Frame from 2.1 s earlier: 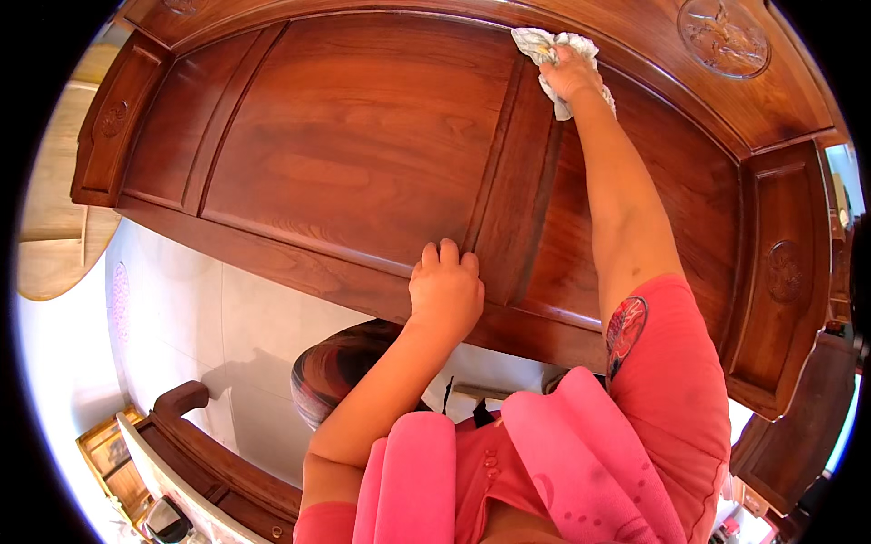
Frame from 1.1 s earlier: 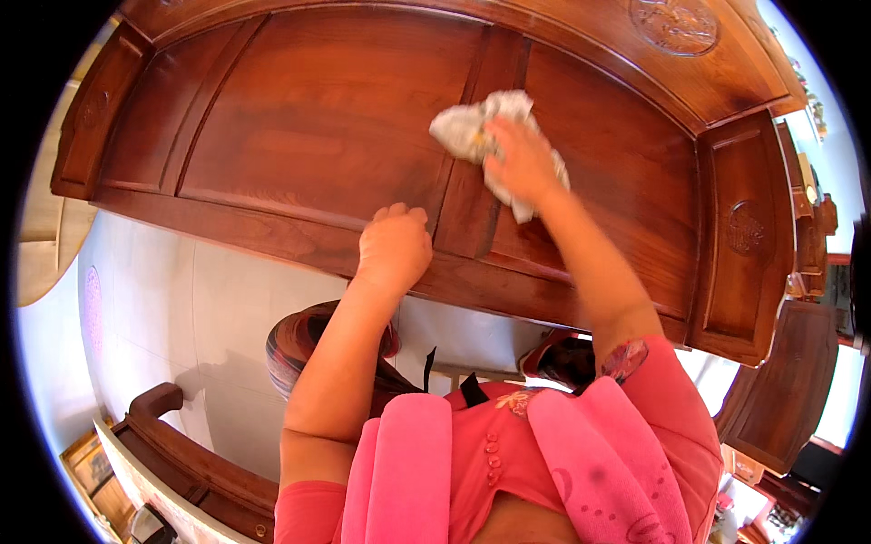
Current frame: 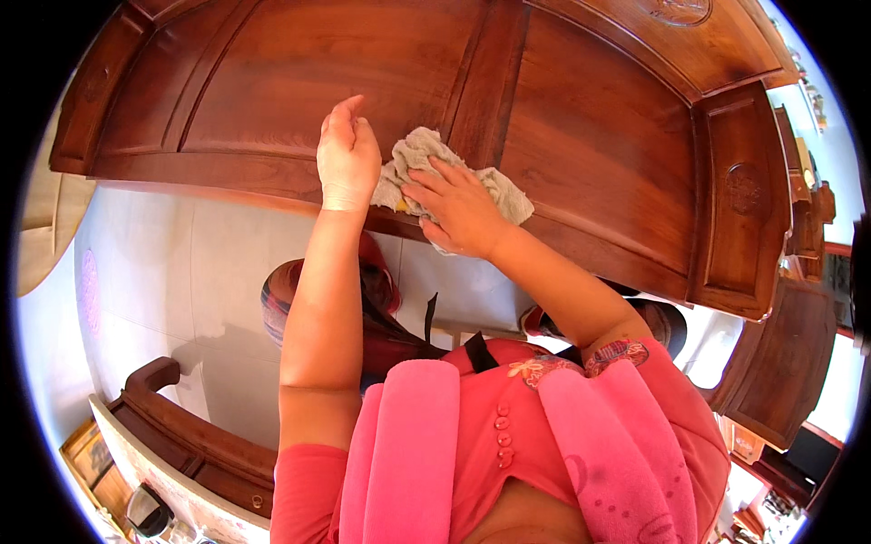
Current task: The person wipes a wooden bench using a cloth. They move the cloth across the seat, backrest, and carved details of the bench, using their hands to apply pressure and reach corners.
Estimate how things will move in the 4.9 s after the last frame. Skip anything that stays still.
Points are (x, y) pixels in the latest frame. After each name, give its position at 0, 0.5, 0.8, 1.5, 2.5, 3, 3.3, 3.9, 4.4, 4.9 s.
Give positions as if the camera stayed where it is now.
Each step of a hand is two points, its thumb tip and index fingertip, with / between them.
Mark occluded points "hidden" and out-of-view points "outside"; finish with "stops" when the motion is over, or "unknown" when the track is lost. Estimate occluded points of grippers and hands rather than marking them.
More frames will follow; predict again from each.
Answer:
white cleaning cloth: (446, 186) (470, 53) (484, 37) (507, 213) (414, 187) (551, 219) (414, 183) (471, 192) (605, 217) (440, 173)
left hand: (359, 118)/(359, 98) (380, 128)/(380, 108) (384, 121)/(383, 103) (286, 116)/(282, 108) (313, 111)/(296, 103) (331, 108)/(313, 95) (334, 111)/(318, 99) (366, 112)/(345, 98) (406, 153)/(365, 135) (383, 154)/(353, 135)
right hand: (426, 219)/(407, 187) (453, 54)/(459, 30) (460, 38)/(469, 16) (505, 242)/(491, 204) (417, 215)/(390, 185) (553, 247)/(540, 210) (391, 212)/(370, 178) (468, 221)/(450, 186) (585, 226)/(599, 194) (413, 198)/(406, 159)

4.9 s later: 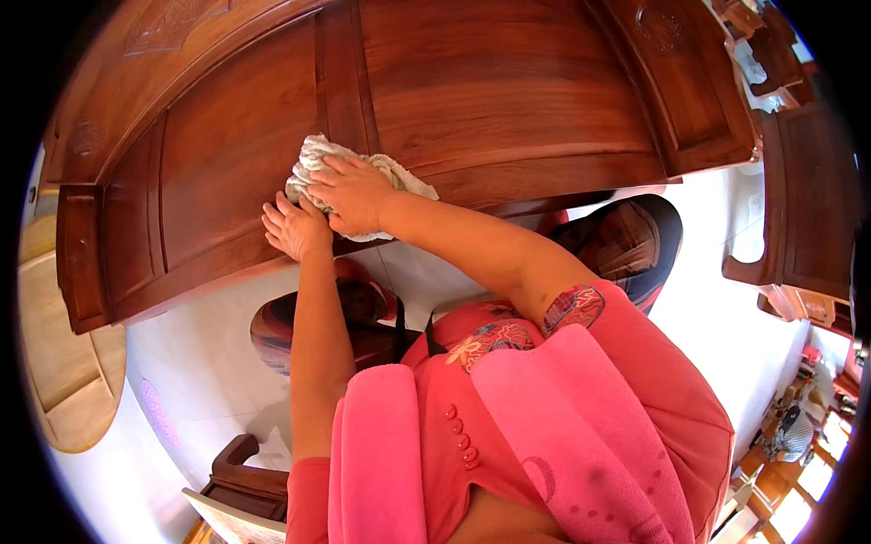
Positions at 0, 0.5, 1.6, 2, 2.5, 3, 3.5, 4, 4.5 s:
white cleaning cloth: (347, 185) (563, 121) (462, 94) (604, 98) (375, 139) (539, 55) (551, 107) (483, 124) (619, 127)
right hand: (335, 218)/(315, 191) (553, 129)/(552, 99) (451, 105)/(445, 75) (584, 94)/(603, 76) (367, 169)/(346, 142) (522, 52)/(532, 30) (520, 110)/(538, 80) (467, 144)/(460, 112) (600, 118)/(619, 102)

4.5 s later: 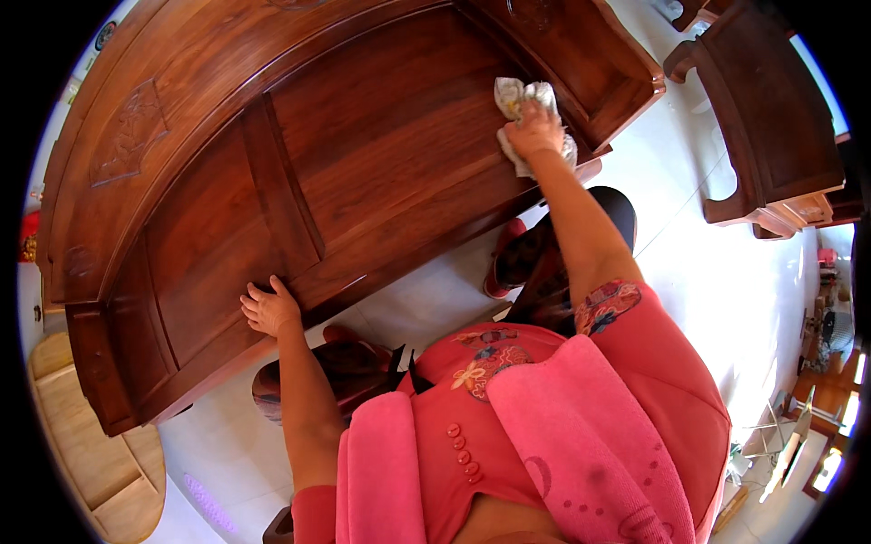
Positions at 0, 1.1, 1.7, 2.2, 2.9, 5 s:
white cleaning cloth: (533, 124) (509, 97) (542, 138) (486, 70) (446, 31) (357, 60)
left hand: (272, 276)/(248, 285) (270, 285)/(245, 292) (272, 281)/(247, 288) (270, 294)/(246, 299) (269, 309)/(244, 310) (279, 301)/(250, 303)
right hand: (511, 123)/(526, 99) (499, 94)/(508, 70) (532, 136)/(540, 109) (472, 64)/(478, 44) (433, 21)/(440, 6) (343, 63)/(343, 46)

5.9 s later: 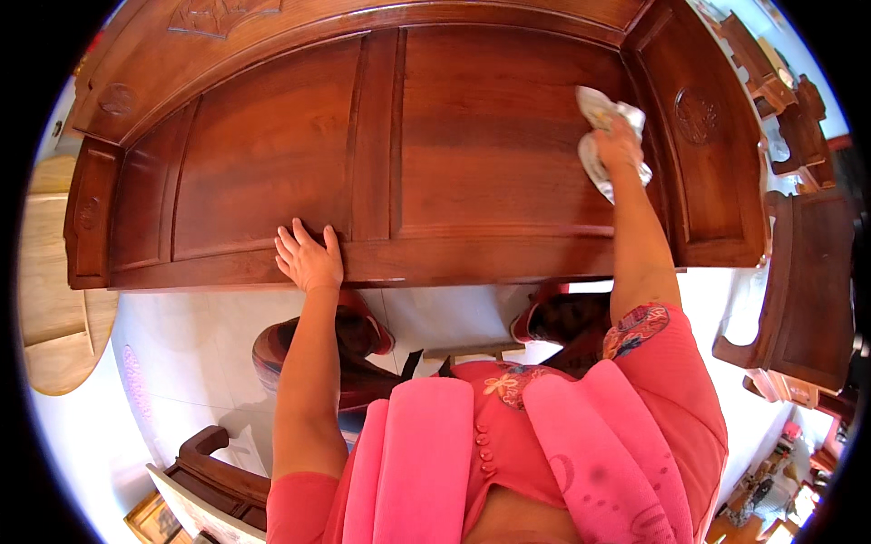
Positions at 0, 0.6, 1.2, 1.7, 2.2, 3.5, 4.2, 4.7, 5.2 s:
white cleaning cloth: (611, 139) (419, 174) (617, 189) (448, 187) (418, 215) (408, 132) (405, 221) (410, 152) (386, 140)
right hand: (597, 130)/(612, 112) (397, 198)/(393, 164) (599, 189)/(614, 164) (419, 202)/(430, 160) (418, 230)/(405, 200) (383, 136)/(386, 101) (391, 246)/(382, 203) (391, 159)/(392, 122) (359, 157)/(360, 123)

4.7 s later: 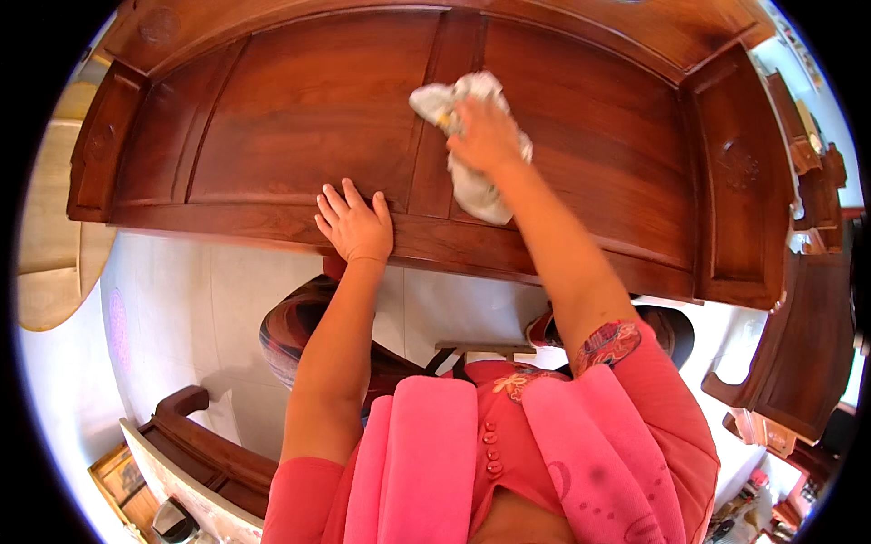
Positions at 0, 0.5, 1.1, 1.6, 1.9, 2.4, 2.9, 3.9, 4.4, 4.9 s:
white cleaning cloth: (472, 136) (451, 119) (557, 175) (430, 184) (280, 167) (344, 192) (432, 202) (442, 115) (387, 181) (422, 70)
left hand: (376, 195)/(342, 181) (380, 205)/(347, 188) (329, 178)/(337, 170) (244, 143)/(258, 131) (265, 133)/(276, 126) (275, 131)/(284, 127) (312, 160)/(312, 150) (316, 155)/(311, 140) (356, 224)/(348, 213) (366, 232)/(358, 217)
right hand: (453, 139)/(460, 102) (419, 129)/(425, 95) (542, 179)/(552, 149) (401, 195)/(409, 154) (277, 195)/(267, 161) (336, 194)/(321, 165) (412, 204)/(399, 169) (424, 126)/(423, 97) (375, 194)/(370, 156) (392, 65)/(404, 42)

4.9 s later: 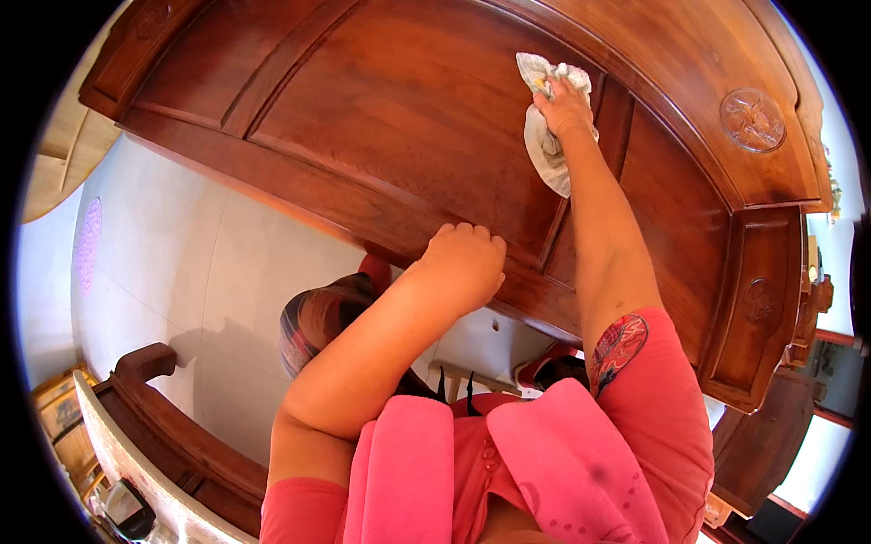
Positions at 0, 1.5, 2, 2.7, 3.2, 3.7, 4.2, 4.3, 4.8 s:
white cleaning cloth: (557, 114) (530, 240) (570, 121) (525, 210) (563, 139) (586, 78) (507, 36) (502, 35) (602, 91)
left hand: (495, 274)/(484, 252) (481, 254)/(472, 225) (492, 280)/(486, 250) (479, 254)/(473, 227) (484, 269)/(476, 243) (486, 287)/(483, 248) (491, 293)/(492, 247) (494, 292)/(495, 246) (497, 276)/(491, 239)
right hand: (534, 96)/(549, 77) (508, 271)/(515, 228) (541, 117)/(562, 100) (502, 245)/(515, 205) (543, 136)/(559, 116) (572, 64)/(589, 58) (487, 27)/(503, 14) (482, 26)/(495, 11) (598, 86)/(611, 77)

